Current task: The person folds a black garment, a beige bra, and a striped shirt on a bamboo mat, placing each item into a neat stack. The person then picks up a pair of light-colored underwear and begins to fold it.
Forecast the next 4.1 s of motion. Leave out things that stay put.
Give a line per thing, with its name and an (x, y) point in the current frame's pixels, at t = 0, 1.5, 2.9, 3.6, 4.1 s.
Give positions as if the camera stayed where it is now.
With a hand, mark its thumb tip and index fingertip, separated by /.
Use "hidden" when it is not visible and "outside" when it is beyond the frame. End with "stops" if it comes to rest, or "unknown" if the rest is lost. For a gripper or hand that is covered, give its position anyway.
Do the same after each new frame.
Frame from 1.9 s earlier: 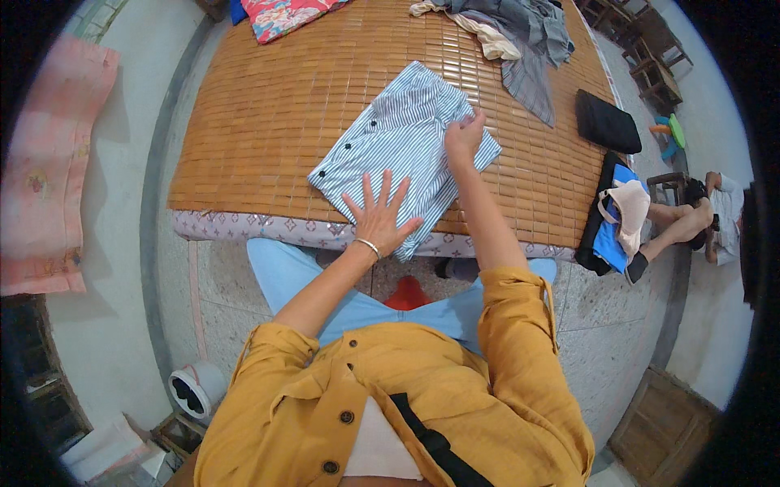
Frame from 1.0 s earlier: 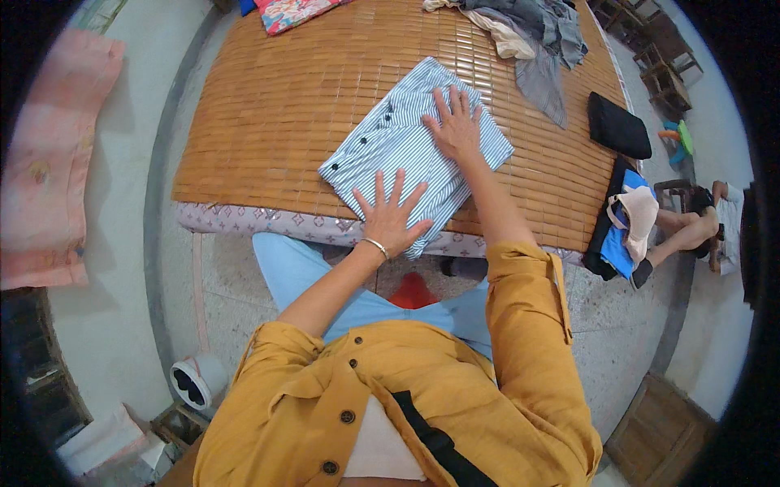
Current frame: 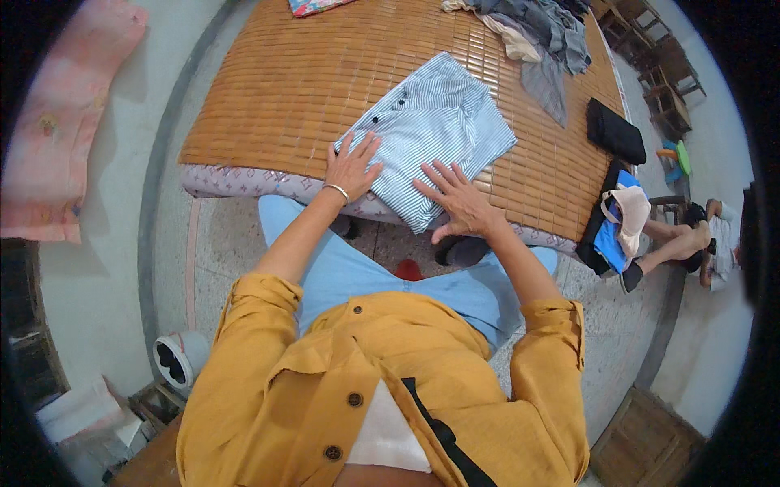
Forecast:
blue and white striped shirt: (427, 136) (431, 153) (441, 165) (448, 142) (452, 146)
left hand: (381, 167)/(379, 140) (376, 160)/(411, 151) (388, 190)/(403, 176) (401, 148)/(397, 148) (408, 135)/(398, 140)
right hand: (435, 230)/(418, 178) (485, 209)/(448, 178) (476, 212)/(470, 186) (493, 162)/(491, 165) (501, 173)/(501, 173)

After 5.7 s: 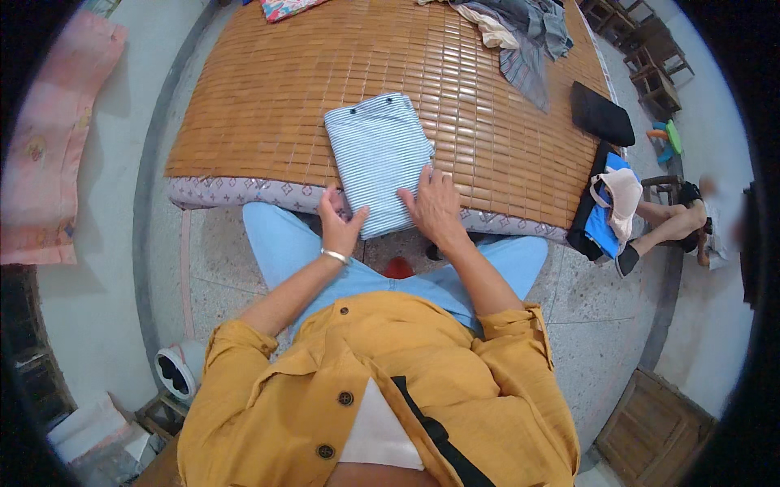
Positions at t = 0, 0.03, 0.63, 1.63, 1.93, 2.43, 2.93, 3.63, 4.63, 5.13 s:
blue and white striped shirt: (381, 162) (381, 162) (373, 186) (601, 66) (638, 84) (609, 106) (611, 113) stops
cream underwear: (489, 28) (489, 28) (489, 28) (489, 28) (489, 28) (489, 28) (469, 29) (293, 129) (333, 147) (290, 186)
gray striped garment: (525, 68) (525, 68) (525, 68) (525, 68) (525, 68) (525, 68) (492, 53) (351, 156) (431, 148) (444, 144)
left hand: (367, 207)/(339, 187) (371, 215)/(344, 198) (350, 227)/(345, 229) (395, 181)/(399, 153) (392, 183)/(397, 155) (390, 184)/(393, 157) (394, 185)/(398, 157) (388, 220)/(395, 197) (310, 150)/(313, 146) (227, 178)/(258, 163)
right hand: (402, 193)/(428, 173) (400, 196)/(427, 176) (418, 174)/(396, 184) (619, 80)/(628, 77) (645, 110)/(654, 113) (602, 121)/(607, 142) (469, 95)/(466, 94) (411, 207)/(407, 201) (446, 200)/(453, 169) (396, 171)/(408, 129)

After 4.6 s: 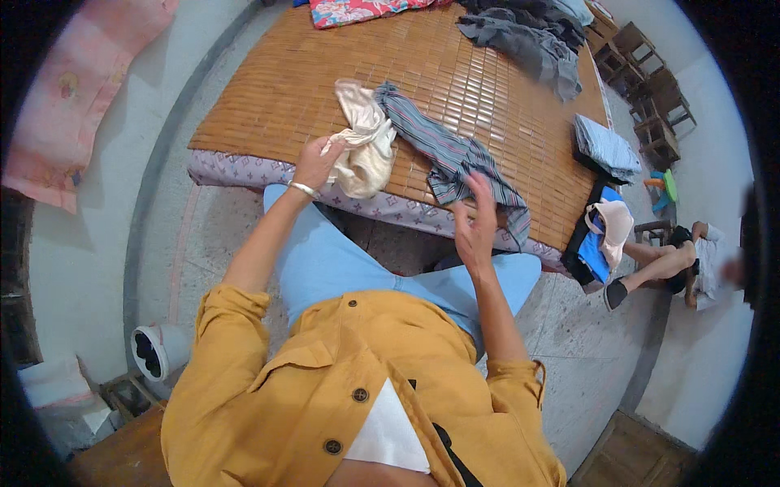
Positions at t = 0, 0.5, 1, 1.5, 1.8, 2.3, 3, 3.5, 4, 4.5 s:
cream underwear: (363, 146) (325, 165) (346, 199) (387, 197) (442, 175) (421, 215) (402, 213) (405, 189) (439, 168) (447, 142)
gray striped garment: (453, 156) (462, 160) (423, 97) (414, 74) stops
left hand: (345, 142)/(345, 141) (278, 137)/(306, 133) (329, 173)/(353, 168) (352, 157)/(363, 153) (376, 144)/(377, 124) (380, 243)/(378, 223) (298, 185)/(294, 155) (271, 127)/(262, 117) (332, 63)/(338, 45) (382, 99)/(385, 94)
right hand: (461, 204)/(470, 177) (415, 178)/(433, 141) (431, 100)/(442, 77) (431, 188)/(421, 193) (480, 151)/(469, 150) (445, 231)/(446, 218) (525, 231)/(523, 222) (540, 236)/(542, 225) (574, 147)/(573, 149) (542, 146)/(544, 142)

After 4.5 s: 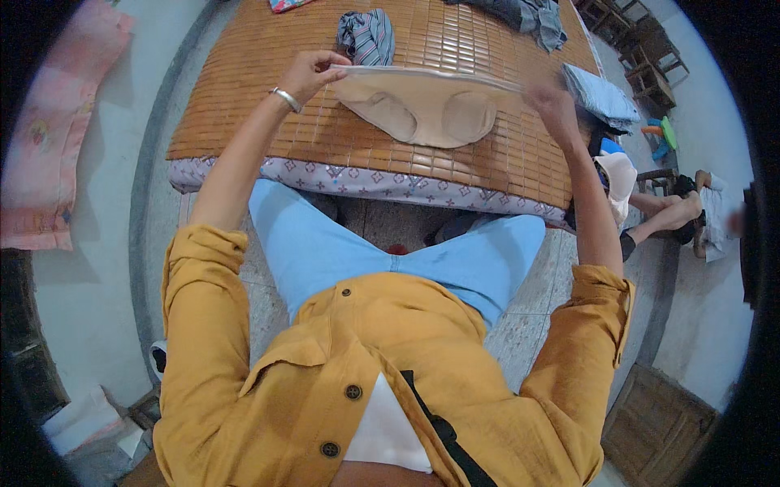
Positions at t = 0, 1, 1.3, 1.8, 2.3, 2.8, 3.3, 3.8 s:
cream underwear: (423, 106) (422, 128) (417, 131) (420, 131) (418, 134) (423, 143) (416, 159) (474, 60)
left hand: (344, 73)/(347, 67) (385, 149)/(391, 128) (379, 146)/(381, 118) (376, 152)/(376, 122) (414, 113)/(416, 89) (406, 141)/(407, 130) (409, 149)/(420, 143) (458, 31)/(460, 29)
right hand: (527, 97)/(528, 92) (471, 143)/(476, 123) (453, 124)/(473, 103) (468, 129)/(482, 111) (423, 129)/(425, 138) (431, 177)/(424, 186) (458, 158)/(433, 148) (512, 44)/(504, 42)

